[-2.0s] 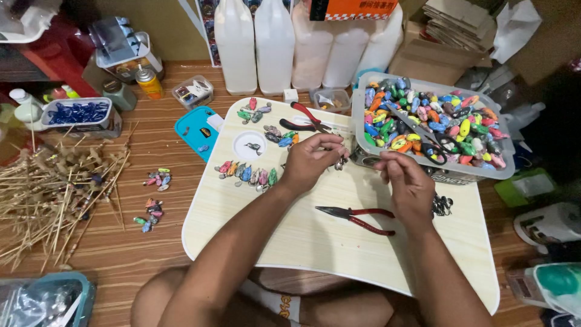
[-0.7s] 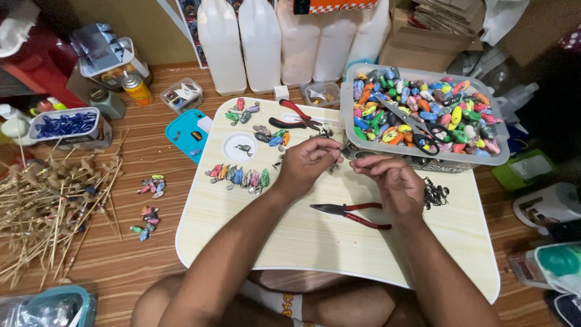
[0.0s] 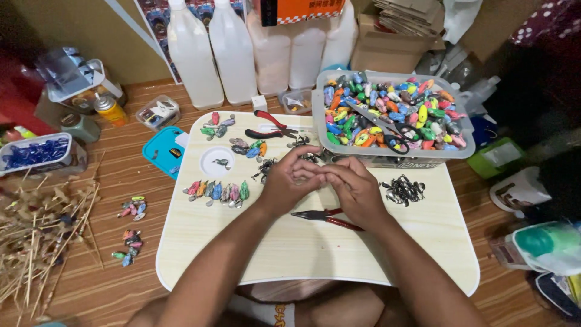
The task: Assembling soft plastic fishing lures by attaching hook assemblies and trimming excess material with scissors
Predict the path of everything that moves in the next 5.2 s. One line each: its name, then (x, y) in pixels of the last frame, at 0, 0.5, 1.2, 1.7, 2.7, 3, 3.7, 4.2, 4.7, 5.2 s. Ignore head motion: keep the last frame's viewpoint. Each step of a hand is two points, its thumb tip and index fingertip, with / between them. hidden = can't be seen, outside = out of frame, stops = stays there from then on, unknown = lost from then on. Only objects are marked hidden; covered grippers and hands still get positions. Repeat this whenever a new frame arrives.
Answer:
metal hook assembly: (317, 169) (324, 168) (321, 185) (321, 187) (322, 191) (322, 192) (301, 173) (304, 172) (304, 175) hidden
left hand: (322, 180)/(318, 148) (318, 166)/(319, 169) (322, 177)/(324, 175) (326, 177)/(326, 170) (326, 182)/(330, 178) (328, 182)/(331, 179) (321, 168)/(325, 165) (322, 168)/(325, 166) (324, 169)/(323, 165) (322, 175)/(323, 170)
right hand: (330, 175)/(321, 172) (334, 171)/(333, 163) (330, 178)/(330, 171) (335, 173)/(333, 167) (370, 159)/(367, 156) (354, 164)/(353, 159) (354, 156)/(354, 146) (380, 147)/(383, 138) (438, 145)/(445, 137) (466, 135)/(471, 128)

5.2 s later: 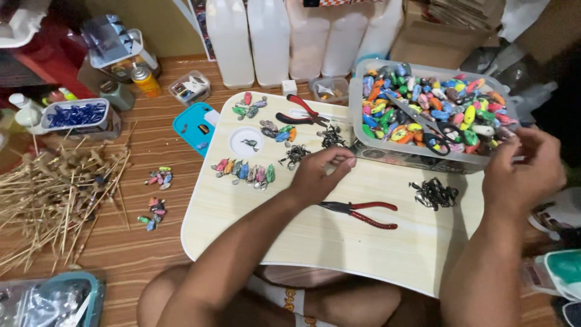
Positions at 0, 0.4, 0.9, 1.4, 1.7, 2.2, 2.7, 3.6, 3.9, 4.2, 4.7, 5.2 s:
black-handled scissors: (419, 120) (419, 120) (419, 120) (419, 120) (419, 120) (419, 120) (419, 120) (419, 120) (419, 120) (420, 118) (423, 121) (475, 118)
metal hook assembly: hidden hidden hidden hidden hidden hidden (337, 172) (353, 177) stops
yellow soft lure body: hidden hidden hidden hidden hidden hidden hidden (360, 154) (353, 153) (353, 153) (349, 148) (348, 143)
pinkish-brown soft lure body: (510, 138) (421, 138) (410, 138) hidden hidden hidden hidden hidden hidden hidden hidden hidden
left hand: (352, 164)/(354, 160) (351, 163)/(354, 158) (347, 153)/(349, 149) (341, 147)/(345, 144) (344, 147)/(348, 145) (340, 151)/(343, 146) (351, 165)/(352, 162) (354, 164)/(356, 146) (347, 155)/(351, 145) (348, 156)/(354, 142) (348, 160)/(351, 138) (348, 158)/(350, 133)
right hand: (517, 141)/(525, 133) (426, 147)/(435, 134) (417, 146)/(427, 132) (440, 132)/(433, 125) (418, 132)/(418, 118) (401, 140)/(402, 127) (397, 138)/(402, 131) (363, 160)/(368, 157) (364, 161)/(369, 157) (431, 143)/(442, 134) (440, 145)/(449, 133) (463, 144)/(471, 143)

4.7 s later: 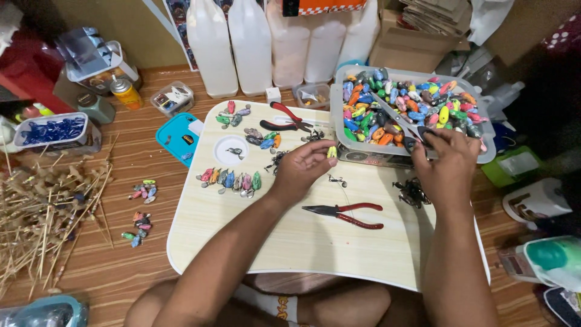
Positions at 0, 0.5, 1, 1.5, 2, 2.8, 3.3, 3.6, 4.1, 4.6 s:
black-handled scissors: (402, 123) (450, 118) (397, 135) (448, 115) (425, 111) stops
right hand: (419, 145)/(427, 134) (440, 143)/(448, 142) (377, 158)/(374, 161) (435, 144)/(446, 141) (427, 138)/(444, 140) (400, 135)/(401, 124) (398, 136)/(401, 131) (402, 135)/(401, 129) (375, 144)/(374, 135) (373, 144)/(375, 147)

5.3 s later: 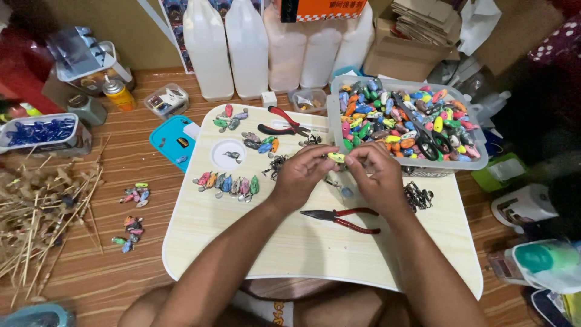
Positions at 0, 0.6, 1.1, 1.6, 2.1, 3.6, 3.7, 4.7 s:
black-handled scissors: (418, 127) (418, 127) (418, 127) (418, 127) (418, 127) (425, 126) (425, 124) (329, 177)
yellow soft lure body: (337, 158) (330, 157) (331, 156) (331, 155) (339, 163) (323, 151) (322, 153) (302, 139)
blue soft lure body: (347, 193) (369, 181) (368, 181) (353, 181) (350, 166) hidden hidden hidden
left hand: (331, 163)/(337, 148) (322, 155)/(330, 147) (323, 155)/(334, 146) (324, 155)/(332, 147) (330, 164)/(338, 155) (326, 161)/(323, 146) (325, 160)/(320, 146) (292, 140)/(299, 125)
right hand: (347, 160)/(348, 161) (382, 194)/(378, 189) (374, 186)/(371, 181) (364, 185)/(365, 184) (343, 168)/(351, 161) (441, 145)/(451, 147) (434, 145)/(446, 149) (342, 199)/(340, 209)

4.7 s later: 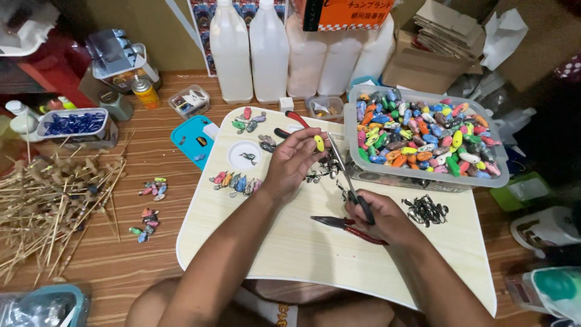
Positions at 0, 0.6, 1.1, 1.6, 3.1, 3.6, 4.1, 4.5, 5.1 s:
yellow soft lure body: (320, 143) (318, 141) (318, 143) (319, 143) (315, 139) (320, 145) (326, 153) (333, 159) (334, 162)
left hand: (310, 143)/(317, 129) (309, 141)/(317, 127) (310, 141)/(318, 128) (312, 142)/(320, 129) (306, 138)/(310, 114) (315, 144)/(321, 130) (323, 154)/(327, 143) (329, 162)/(328, 148) (332, 162)/(331, 150)
right hand: (356, 205)/(353, 215) (351, 211)/(349, 223) (353, 211)/(349, 224) (349, 212)/(352, 225) (363, 213)/(359, 226) (368, 210)/(364, 222) (363, 208)/(385, 197) stops

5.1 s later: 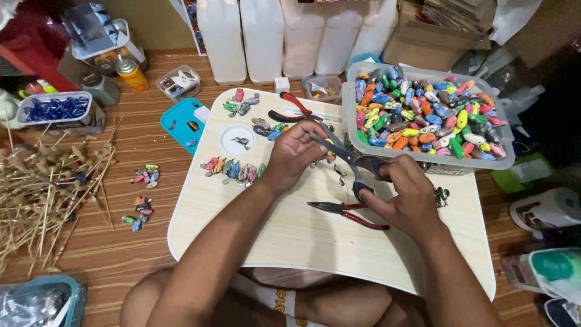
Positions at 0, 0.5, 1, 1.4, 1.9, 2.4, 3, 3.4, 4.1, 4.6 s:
black-handled scissors: (345, 154) (343, 153) (343, 153) (342, 153) (388, 139) (432, 125) (425, 123) stops
yellow soft lure body: (329, 145) (330, 147) (329, 153) (330, 154) (334, 146) (338, 148) (336, 148) (337, 148) (331, 135) (324, 132)
left hand: (327, 146)/(326, 133) (329, 146)/(328, 134) (328, 145)/(327, 134) (329, 144)/(327, 135) (330, 142)/(333, 134) (340, 159)/(341, 140) (339, 159)/(341, 142) (340, 159)/(341, 143) (335, 147)/(333, 140) (332, 140)/(327, 125)
right hand: (359, 188)/(380, 180) (358, 187)/(380, 179) (361, 188)/(380, 182) (356, 189)/(380, 185) (388, 170)/(409, 163) (427, 149)/(437, 153) (424, 149)/(434, 141) (427, 145)/(432, 144) (352, 200)/(351, 202) (357, 178)/(349, 171)

